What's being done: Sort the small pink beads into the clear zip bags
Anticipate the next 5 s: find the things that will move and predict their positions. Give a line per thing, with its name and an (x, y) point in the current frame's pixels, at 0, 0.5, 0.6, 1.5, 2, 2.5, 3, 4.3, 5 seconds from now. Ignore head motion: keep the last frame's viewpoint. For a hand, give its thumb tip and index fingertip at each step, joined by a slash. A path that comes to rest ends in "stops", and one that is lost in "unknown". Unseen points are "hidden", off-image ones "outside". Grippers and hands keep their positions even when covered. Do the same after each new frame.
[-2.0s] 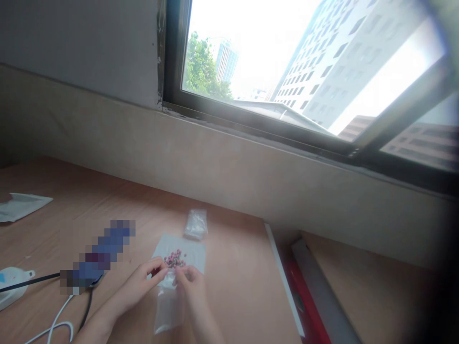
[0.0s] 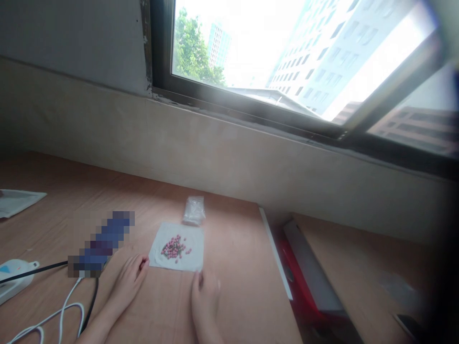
right hand: (199, 273)/(198, 284) (199, 272)/(197, 280) (199, 271)/(198, 280) (199, 271)/(197, 282) (198, 271)/(197, 282) (198, 271)/(197, 282) (199, 266)/(199, 279) (199, 217)/(193, 217) (209, 211)/(205, 206)

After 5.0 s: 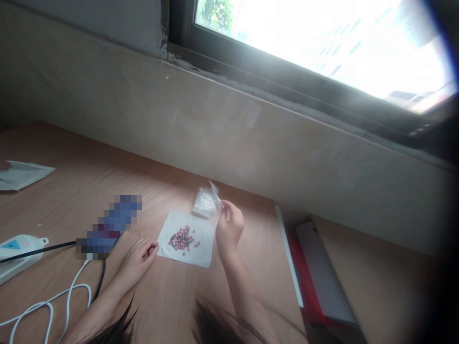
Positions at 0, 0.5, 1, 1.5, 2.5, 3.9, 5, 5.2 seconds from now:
small clear zip bag: (216, 196) (187, 250) (173, 255) (169, 254) (166, 256) (169, 254) (168, 249) (167, 247)
left hand: (157, 248)/(159, 249) (174, 249)/(179, 247) (168, 258)/(165, 263) (162, 249)/(158, 258) (168, 268)/(173, 243) (178, 261)/(178, 241) (177, 256)/(177, 238) (176, 253)/(175, 236)
right hand: (225, 209)/(221, 203) (201, 250)/(200, 248) (181, 257)/(181, 256) (179, 254)/(174, 263) (203, 249)/(198, 243) (196, 244)/(193, 245) (197, 232)/(195, 232) (194, 230)/(192, 232)

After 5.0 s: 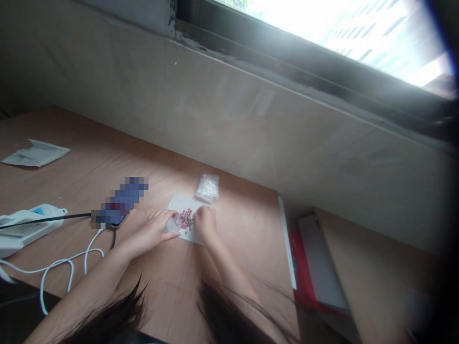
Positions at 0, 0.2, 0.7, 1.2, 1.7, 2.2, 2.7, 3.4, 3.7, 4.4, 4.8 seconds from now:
small clear zip bag: (171, 225) (171, 223) (169, 218) (166, 216) (168, 224) (178, 230) (182, 224) (181, 244) (210, 246) (237, 241) (237, 241)
left hand: (180, 231)/(180, 216) (179, 229)/(178, 214) (177, 226)/(177, 211) (176, 225)/(176, 210) (177, 227)/(179, 211) (179, 217)/(181, 223) (183, 216)/(183, 222) (183, 225)/(185, 232) (168, 214)/(173, 222) (161, 225)/(161, 235) (162, 225)/(162, 234)
right hand: (199, 214)/(197, 214) (196, 211)/(194, 214) (190, 212)/(192, 214) (184, 209)/(183, 211) (183, 224)/(180, 226) (195, 223)/(196, 227) (193, 217)/(193, 221) (191, 236)/(189, 239) (214, 240)/(212, 243) (215, 198)/(211, 193) (215, 199)/(210, 189)

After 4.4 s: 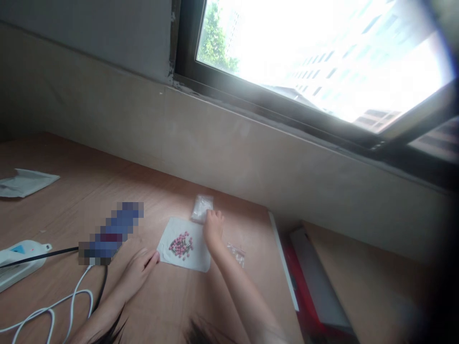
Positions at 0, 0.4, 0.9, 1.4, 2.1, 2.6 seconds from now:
small clear zip bag: (203, 207) (202, 207) (199, 213) (178, 258) (180, 251) (179, 254)
left hand: (158, 253)/(157, 264) (159, 253)/(158, 263) (157, 245)/(162, 250) (173, 262)/(169, 271) (177, 242)/(174, 249) (183, 268)/(192, 238)
right hand: (211, 220)/(206, 214) (211, 220)/(205, 210) (214, 226)/(211, 226) (193, 259)/(197, 255) (189, 249)/(188, 256) (191, 244)/(190, 255)

